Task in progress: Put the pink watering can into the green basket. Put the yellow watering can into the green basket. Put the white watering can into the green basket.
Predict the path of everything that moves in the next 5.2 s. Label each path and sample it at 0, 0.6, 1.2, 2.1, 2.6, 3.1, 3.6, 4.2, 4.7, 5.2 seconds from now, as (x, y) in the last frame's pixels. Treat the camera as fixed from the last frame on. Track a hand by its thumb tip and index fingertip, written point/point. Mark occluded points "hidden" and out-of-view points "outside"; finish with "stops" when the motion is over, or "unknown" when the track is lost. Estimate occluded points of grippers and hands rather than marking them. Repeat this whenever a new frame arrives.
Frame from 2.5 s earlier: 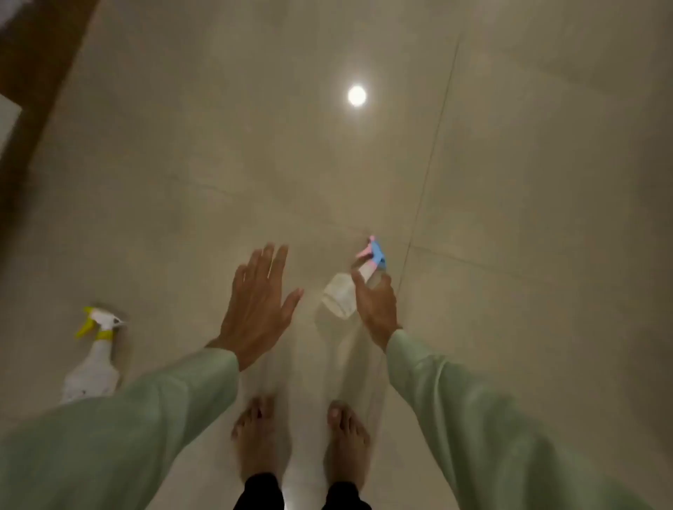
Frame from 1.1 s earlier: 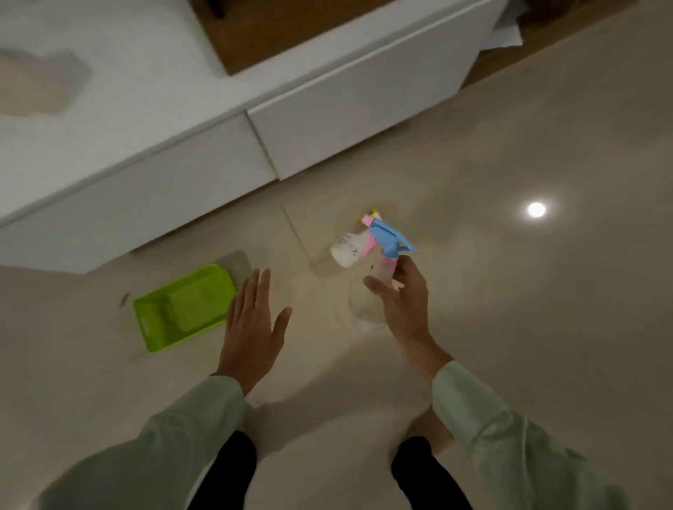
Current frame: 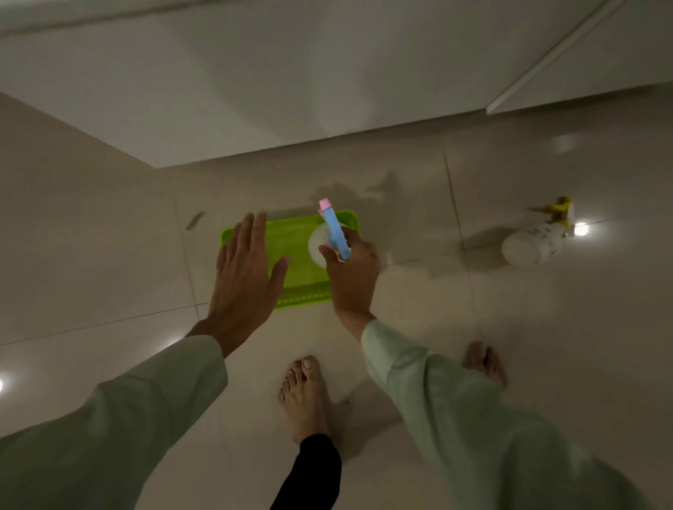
yellow-trigger spray bottle: (538, 241) (538, 241) (538, 241) (541, 243) (556, 224) (281, 247) (252, 247) (261, 255) stops
left hand: (286, 256)/(257, 213) (291, 261)/(265, 219) (514, 240)/(497, 189) (530, 227)/(517, 192) (492, 218)/(464, 166) (206, 260)/(174, 206) (202, 270)/(179, 235) (193, 271)/(170, 232) (35, 222)/outside unknown
right hand: (321, 247)/(335, 232) (307, 268)/(334, 236) (554, 241)/(588, 223) (552, 224)/(552, 228) (568, 196)/(580, 186) (264, 235)/(301, 217) (238, 255)/(255, 248) (229, 280)/(263, 244) (208, 197)/(274, 47) unknown

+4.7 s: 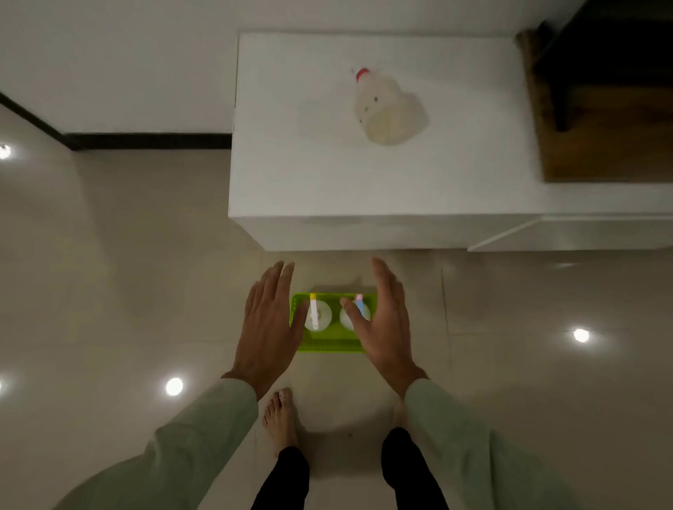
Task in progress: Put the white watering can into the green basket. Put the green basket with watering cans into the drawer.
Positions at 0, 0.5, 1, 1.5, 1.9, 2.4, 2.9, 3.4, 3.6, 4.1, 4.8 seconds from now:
white spray bottle with red collar: (379, 107) (379, 107) (379, 107) (363, 135) (380, 195) (364, 334) (338, 332) stops
left hand: (304, 300)/(288, 264) (394, 191)/(370, 144) (324, 83)/(315, 48) (300, 110)/(299, 74) (318, 192)/(314, 149) (317, 326)/(311, 287) (301, 336)/(299, 306) (301, 332)/(297, 304) (301, 331)/(298, 304) (319, 306)/(305, 296) (313, 306)/(305, 309)
right hand: (347, 298)/(376, 258) (437, 191)/(471, 137) (364, 64)/(394, 62) (346, 108)/(356, 111) (387, 157)/(391, 153) (358, 328)/(377, 320) (333, 334)/(340, 329) (330, 336)/(334, 331) (331, 341)/(338, 328) (359, 318)/(373, 314) (359, 308)/(367, 304)

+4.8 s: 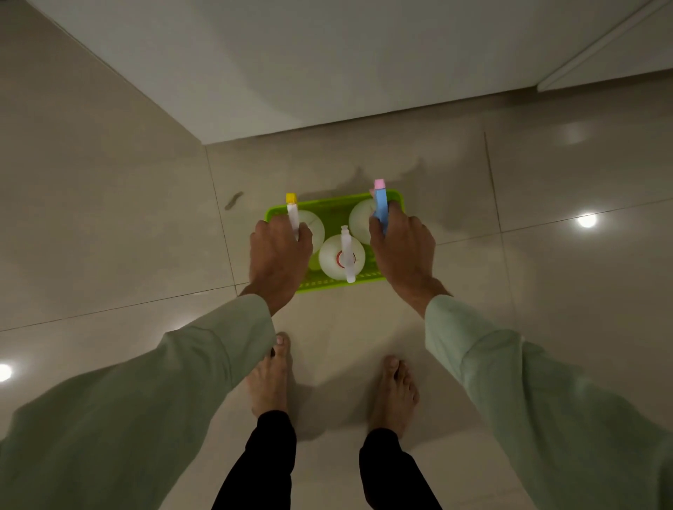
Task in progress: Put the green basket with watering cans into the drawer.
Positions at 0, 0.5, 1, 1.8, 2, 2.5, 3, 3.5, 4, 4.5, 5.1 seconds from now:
pink and blue spray bottle: (371, 218) (369, 217) (372, 219) (372, 219) (372, 219) (372, 219) (372, 219) (372, 219) (372, 219) (379, 212) outside
yellow-trigger spray bottle: (305, 226) (304, 226) (299, 232) (299, 232) (299, 232) (299, 232) (299, 232) (299, 232) (299, 232) (295, 227) (278, 28)
white spray bottle with red collar: (343, 257) (343, 257) (343, 257) (340, 257) (340, 256) (341, 257) (338, 256) (341, 258) (341, 258) (343, 257) (460, 141)
green plastic basket: (335, 240) (335, 240) (335, 240) (335, 240) (335, 240) (335, 240) (335, 240) (335, 240) (339, 241) (340, 241) (410, 133)
left hand: (301, 223)/(288, 231) (302, 219)/(287, 228) (295, 225)/(270, 216) (288, 244)/(266, 238) (289, 244)/(267, 238) (290, 248)/(268, 239) (288, 249)/(266, 241) (282, 253)/(267, 243) (287, 264)/(264, 243) (267, 269)/(271, 252) (175, 169)/(188, 92)
right hand: (377, 214)/(388, 206) (377, 214)/(388, 211) (341, 256)/(364, 242) (341, 264)/(350, 268) (341, 265)/(351, 268) (344, 266)/(352, 271) (338, 264)/(350, 265) (337, 255)/(364, 243) (392, 259)/(412, 234) (417, 255)/(408, 238) outside/(649, 95)

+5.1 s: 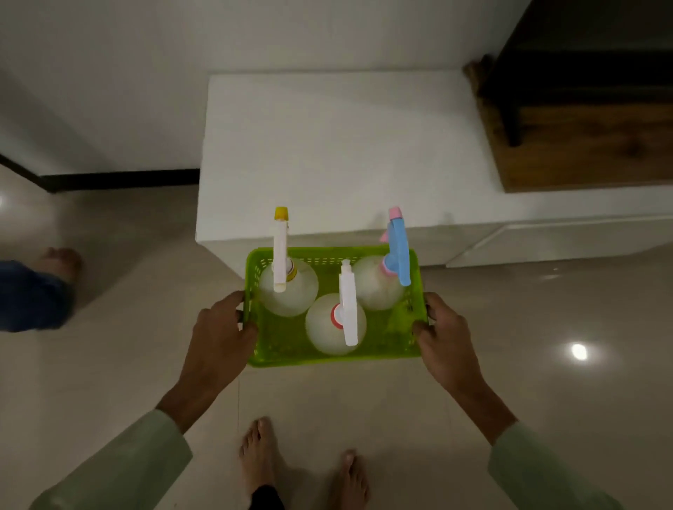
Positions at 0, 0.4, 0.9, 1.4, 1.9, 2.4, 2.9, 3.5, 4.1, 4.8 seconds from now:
pink and blue spray bottle: (385, 273) (385, 174) (367, 138) stops
yellow-trigger spray bottle: (287, 279) (288, 178) (282, 142) stops
white spray bottle with red collar: (338, 320) (340, 214) (327, 166) stops
green plastic basket: (335, 306) (336, 209) (326, 170) stops
white cabinet drawer: (342, 241) (342, 241) (342, 241) (342, 241) (342, 241) (339, 249) (357, 269) (361, 283) (367, 329) (365, 340)
left hand: (248, 320)/(256, 295) (247, 223)/(259, 206) (252, 177)/(257, 163) (233, 200)/(229, 197) (291, 277)/(304, 282) (283, 271)/(307, 267) (331, 300)/(331, 286) (338, 318)/(334, 290) (322, 406)/(338, 381) (330, 376)/(327, 354)
right hand: (424, 328)/(410, 307) (428, 228)/(418, 220) (403, 176)/(395, 170) (398, 216)/(404, 217) (382, 270)/(368, 276) (387, 259)/(359, 263) (371, 295)/(370, 284) (383, 311)/(371, 288) (400, 411)/(382, 377) (390, 374)/(388, 346)

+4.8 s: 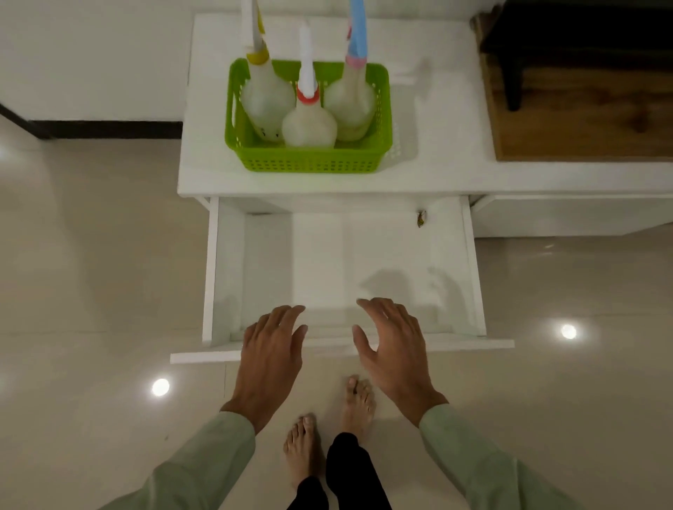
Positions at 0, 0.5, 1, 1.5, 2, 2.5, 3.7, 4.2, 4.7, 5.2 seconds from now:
pink and blue spray bottle: (351, 89) (351, 89) (356, 94) (378, 116) (387, 228) (368, 254) (367, 259) (367, 259) (367, 259) hidden
yellow-trigger spray bottle: (265, 89) (265, 89) (268, 93) (274, 116) (294, 229) (301, 256) (312, 260) (312, 260) (312, 260) hidden
white spray bottle with red collar: (309, 113) (309, 113) (310, 115) (325, 149) (342, 266) (337, 284) (341, 284) (341, 284) (341, 284) hidden
green plastic basket: (309, 120) (309, 120) (313, 123) (324, 147) (340, 254) (337, 273) stops
white cabinet drawer: (343, 289) (343, 289) (343, 289) (343, 289) (343, 289) (343, 289) (343, 289) (343, 311) (341, 255) (339, 204)
left hand: (301, 325)/(300, 307) (252, 98)/(228, 60) (238, 129)/(229, 85) (231, 154)/(228, 109) (258, 269)/(252, 229) (283, 290)/(275, 259) (311, 317)/(298, 294) (320, 341)/(329, 324) (320, 280)/(321, 254) (317, 213)/(316, 176)
right hand: (358, 328)/(359, 302) (378, 110)/(394, 79) (385, 128)/(385, 110) (415, 157)/(409, 140) (425, 267)/(419, 244) (398, 283)/(394, 266) (385, 314)/(392, 288) (371, 341)/(367, 331) (373, 277)/(370, 248) (368, 213)/(366, 168)

